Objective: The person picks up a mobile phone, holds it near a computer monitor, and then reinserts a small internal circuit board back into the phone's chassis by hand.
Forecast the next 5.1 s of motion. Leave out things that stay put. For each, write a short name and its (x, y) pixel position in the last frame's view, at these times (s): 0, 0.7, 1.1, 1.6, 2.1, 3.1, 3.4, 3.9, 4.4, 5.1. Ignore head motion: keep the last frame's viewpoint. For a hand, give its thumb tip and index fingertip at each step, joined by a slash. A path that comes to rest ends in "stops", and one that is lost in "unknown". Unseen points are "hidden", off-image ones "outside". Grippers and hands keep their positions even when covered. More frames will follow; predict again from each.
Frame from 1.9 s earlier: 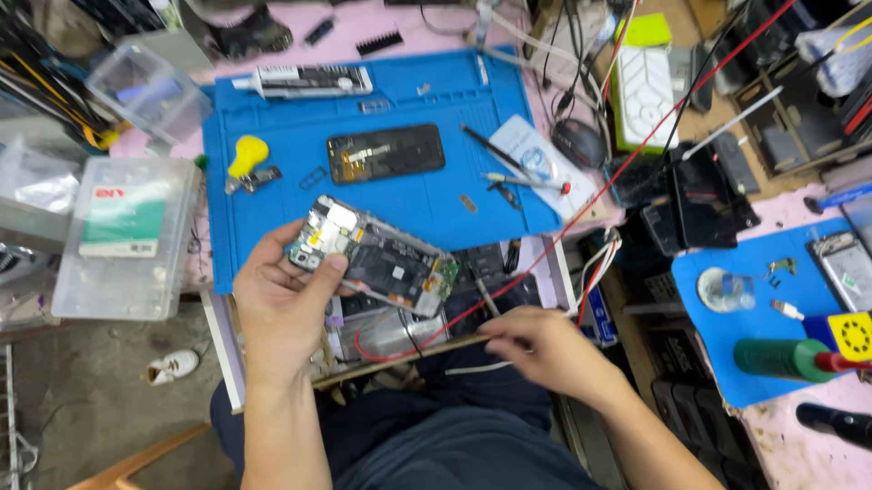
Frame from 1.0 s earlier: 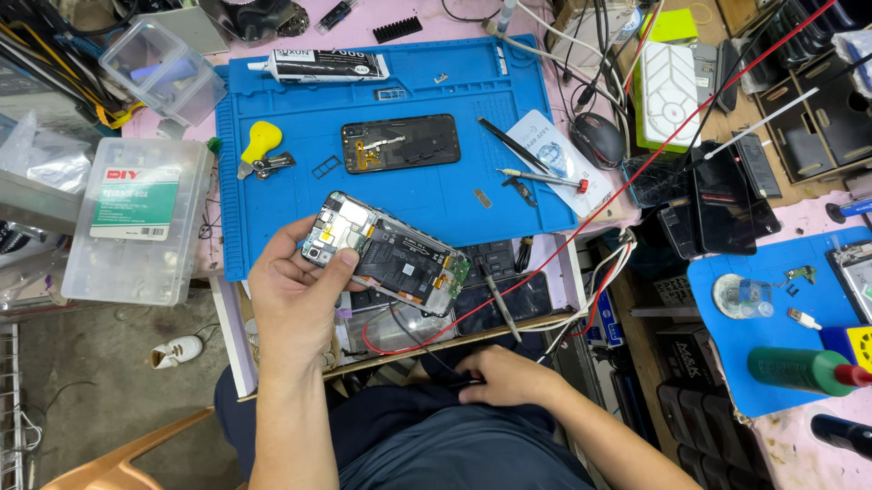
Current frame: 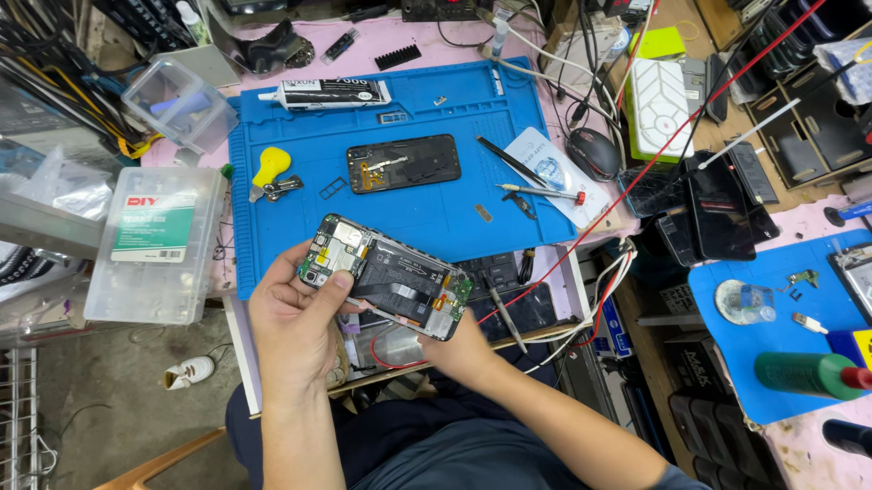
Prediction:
smartphone with back cover removed: (386, 276) (384, 279) (387, 277) (394, 279) (401, 274) (413, 263) (443, 284) (449, 278) (447, 282) (519, 233)
black charging cable: (434, 333) (499, 329) (507, 329) (505, 323) (500, 319) (509, 303) hidden hidden hidden (561, 309)
left hand: (342, 272)/(326, 240) (336, 271)/(321, 235) (339, 270)/(326, 234) (345, 272)/(331, 236) (355, 272)/(333, 236) (371, 271)/(346, 237) (410, 290)/(393, 253) (427, 283)/(419, 249) (381, 272)/(417, 252) (341, 224)/(320, 199)
right hand: (413, 319)/(407, 298) (510, 341)/(511, 298) (501, 349)/(507, 310) (505, 341)/(514, 305) (504, 323)/(507, 303) (500, 315)/(507, 284) (453, 357)/(465, 288) (453, 335)/(445, 294) (454, 334)/(435, 295) (567, 232)/(516, 194)

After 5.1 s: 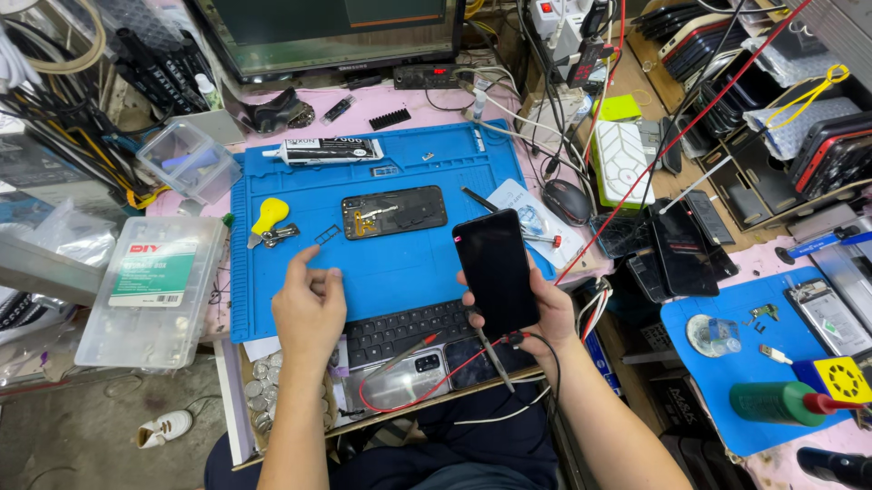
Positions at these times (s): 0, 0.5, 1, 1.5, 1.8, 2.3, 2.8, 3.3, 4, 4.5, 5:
smartphone with back cover removed: (496, 274) (474, 245) (468, 227) (469, 222) (469, 225) (411, 288) (449, 228) (457, 222) (458, 225) (449, 238) (437, 254)
black charging cable: (537, 340) (515, 305) (509, 287) (510, 287) (510, 288) (502, 291) (494, 294) (495, 286) (495, 288) (491, 291) (488, 297)
right hand: (538, 270)/(491, 239) (517, 244)/(463, 210) (510, 227)/(455, 195) (511, 222)/(460, 190) (511, 225)/(461, 194) (444, 332)/(423, 303) (492, 239)/(435, 207) (496, 220)/(451, 190) (498, 223)/(452, 193) (490, 247)/(436, 212) (478, 264)/(435, 242)

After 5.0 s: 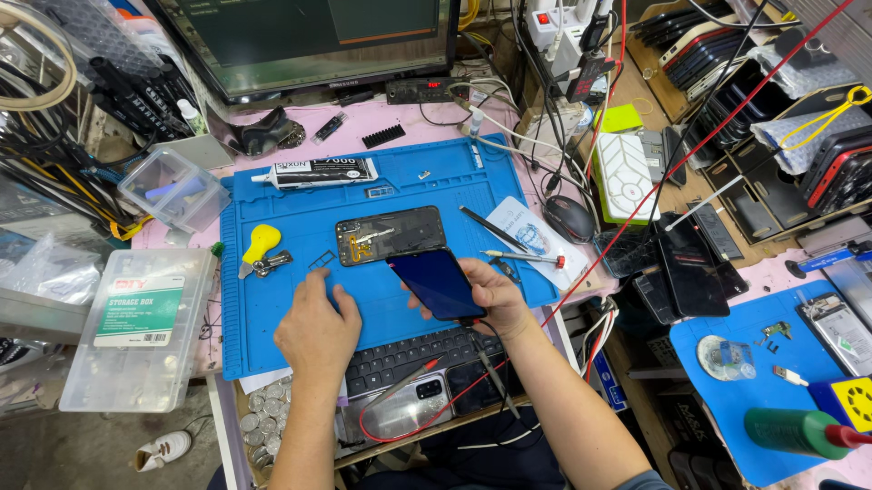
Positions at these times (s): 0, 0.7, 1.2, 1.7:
smartphone with back cover removed: (437, 283) (453, 257) (454, 258) (443, 250)
right hand: (480, 293)/(435, 270) (496, 259)/(445, 222) (497, 260)/(443, 223) (483, 251)/(439, 213)

